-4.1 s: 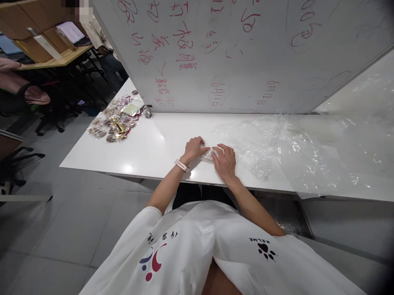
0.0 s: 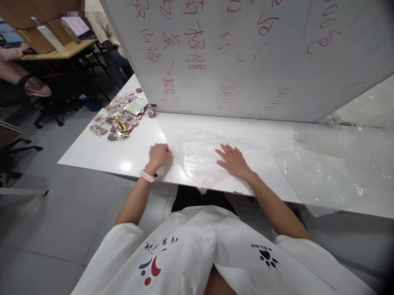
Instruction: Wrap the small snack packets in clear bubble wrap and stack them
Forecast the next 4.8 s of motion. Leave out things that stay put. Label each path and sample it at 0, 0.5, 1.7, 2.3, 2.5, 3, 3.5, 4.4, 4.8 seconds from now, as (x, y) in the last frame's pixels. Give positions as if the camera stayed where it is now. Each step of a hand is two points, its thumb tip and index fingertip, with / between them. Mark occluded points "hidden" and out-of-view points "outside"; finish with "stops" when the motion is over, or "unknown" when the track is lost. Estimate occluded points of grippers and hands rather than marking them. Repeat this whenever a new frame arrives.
clear bubble wrap sheet: (203, 156) (226, 156) (233, 163) (229, 163) (233, 161) (237, 159) (231, 160) (229, 158) (227, 161)
small brown snack packet: hidden hidden (160, 134) (194, 143) (211, 148) (227, 172) (225, 173) (222, 167) (222, 168)
gold foil snack bar: hidden (121, 123) (187, 139) stops
left hand: (171, 151)/(169, 153) (135, 128)/(118, 122) (130, 145)/(130, 138) (168, 128)/(167, 117) (207, 149)/(213, 143) (216, 187)/(220, 164) (221, 176)/(219, 172) (217, 161)/(214, 161) (191, 161)/(181, 152)
right hand: (219, 160)/(216, 151) (222, 155)/(219, 146) (231, 169)/(225, 159) (225, 175)/(219, 158) (225, 176)/(217, 153) (271, 203)/(264, 213) (236, 175)/(228, 176) (232, 160)/(228, 161) (222, 174)/(221, 161)

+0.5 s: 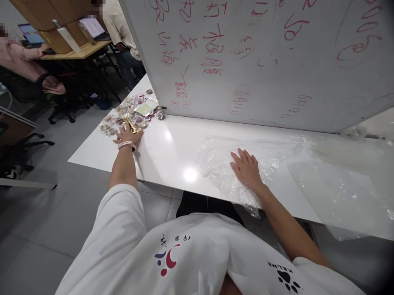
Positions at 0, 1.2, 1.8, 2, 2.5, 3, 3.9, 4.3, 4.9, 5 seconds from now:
clear bubble wrap sheet: (237, 164) (245, 173) (241, 172) (247, 171) (260, 173) (253, 174) (245, 170) (246, 175) (248, 174) (250, 176)
small brown snack packet: hidden (169, 137) (205, 150) (224, 157) (241, 184) (238, 184) (233, 176) (234, 177) (241, 178) (240, 178)
gold foil snack bar: (131, 125) (196, 144) stops
left hand: (145, 130)/(128, 123) (139, 147)/(140, 140) (178, 132)/(178, 121) (220, 157)/(227, 152) (228, 199)/(234, 175) (234, 187)/(231, 183) (228, 169)/(224, 169) (202, 168)/(192, 159) (221, 175)/(212, 166) (233, 173)/(227, 165)
right hand: (233, 163)/(230, 153) (242, 179)/(236, 167) (236, 185)/(230, 166) (236, 186)/(228, 161) (288, 221)/(278, 230) (252, 189)/(242, 187) (245, 170)/(239, 170) (234, 184)/(232, 170) (251, 174)/(246, 170) (249, 174)/(243, 171)

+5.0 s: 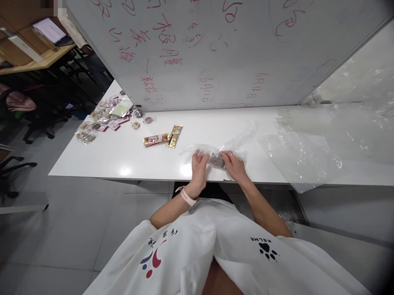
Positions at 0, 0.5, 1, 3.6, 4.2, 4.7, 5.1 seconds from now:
clear bubble wrap sheet: (219, 154) (238, 158) (216, 163) (317, 99) stops
small brown snack packet: (215, 160) (214, 165) (213, 171) hidden hidden hidden hidden
clear bubble wrap sheet: (299, 157) (299, 157) (299, 157) (299, 157) (226, 149) (227, 146) (203, 140)
left hand: (208, 156)/(203, 150) (225, 166)/(226, 164) (214, 178)/(215, 164) (205, 162)/(208, 158) (202, 160)/(198, 150) (201, 148)/(203, 138) (169, 133)/(146, 118)
right hand: (223, 154)/(219, 153) (252, 173)/(249, 170) (219, 177)/(214, 165) unknown

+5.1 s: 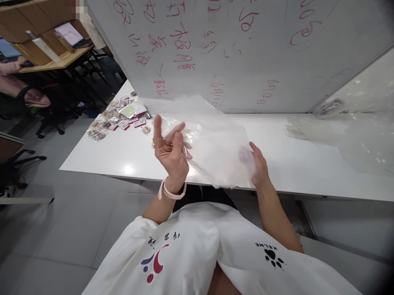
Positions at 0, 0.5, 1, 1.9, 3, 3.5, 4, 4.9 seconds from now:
red and gold snack bar: (163, 141) (163, 141) (163, 141) hidden (208, 173) (202, 171) (206, 170) (202, 169)
clear bubble wrap sheet: (212, 143) (234, 160) (225, 160) (214, 161) (208, 166) (203, 164) (206, 161) (200, 163)
left hand: (182, 135)/(161, 119) (190, 143)/(188, 130) (164, 148)/(159, 145) unknown
right hand: (259, 147)/(249, 141) (249, 160)/(261, 152) (247, 171)/(254, 163) (229, 174)/(226, 170) (213, 176)/(207, 167) (213, 172)/(204, 167) (225, 176)/(211, 171) (218, 168)/(218, 174)

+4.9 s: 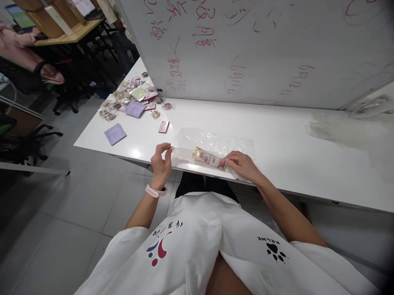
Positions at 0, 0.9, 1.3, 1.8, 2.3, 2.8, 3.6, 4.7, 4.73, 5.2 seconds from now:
red and gold snack bar: (209, 159) (212, 163) (218, 161) (211, 152) (216, 151) (221, 152) (208, 156) hidden hidden (219, 146)
clear bubble wrap sheet: (211, 152) (212, 154) (213, 151) (210, 148) (207, 148) (222, 150) (201, 154) (214, 152) (214, 152) (219, 146)
left hand: (169, 149)/(171, 146) (212, 168)/(218, 161) (217, 160)/(217, 158) (193, 143)/(183, 149) (218, 160)/(226, 150) (221, 155)/(227, 150) (203, 170)/(203, 166) (212, 165)/(217, 154) (212, 167)/(217, 154) (217, 144)/(212, 145)
right hand: (227, 160)/(225, 166) (246, 171)/(245, 173) (229, 166)/(228, 158) (224, 146)/(224, 152) (236, 136)/(237, 141) (270, 150)/(265, 161) (216, 161)/(211, 150) (218, 164)/(215, 157) (220, 165)/(216, 155) (224, 144)/(221, 141)

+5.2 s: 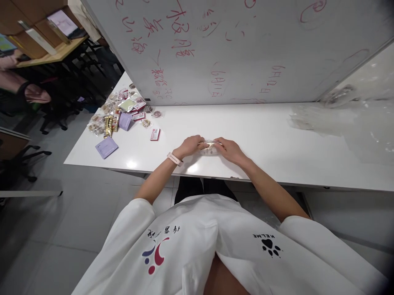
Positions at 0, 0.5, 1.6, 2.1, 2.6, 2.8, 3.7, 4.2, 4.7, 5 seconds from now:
red and gold snack bar: (210, 148) (206, 148) outside hidden hidden hidden hidden hidden hidden hidden
clear bubble wrap sheet: (210, 148) (206, 146) outside (335, 89) stops
ribbed clear air cushion sheet: (311, 117) (311, 117) (311, 117) (311, 117) (311, 117) (311, 117) (224, 164) (213, 144) (210, 152) (208, 151)
right hand: (214, 145)/(212, 143) (209, 154)/(204, 146) (377, 98)/outside (331, 87)/(336, 76) (338, 74)/(337, 69) (343, 87)/(352, 75) (232, 178)/(221, 159) (220, 134)/(220, 110) (237, 164)/(231, 156) (236, 164)/(232, 157)

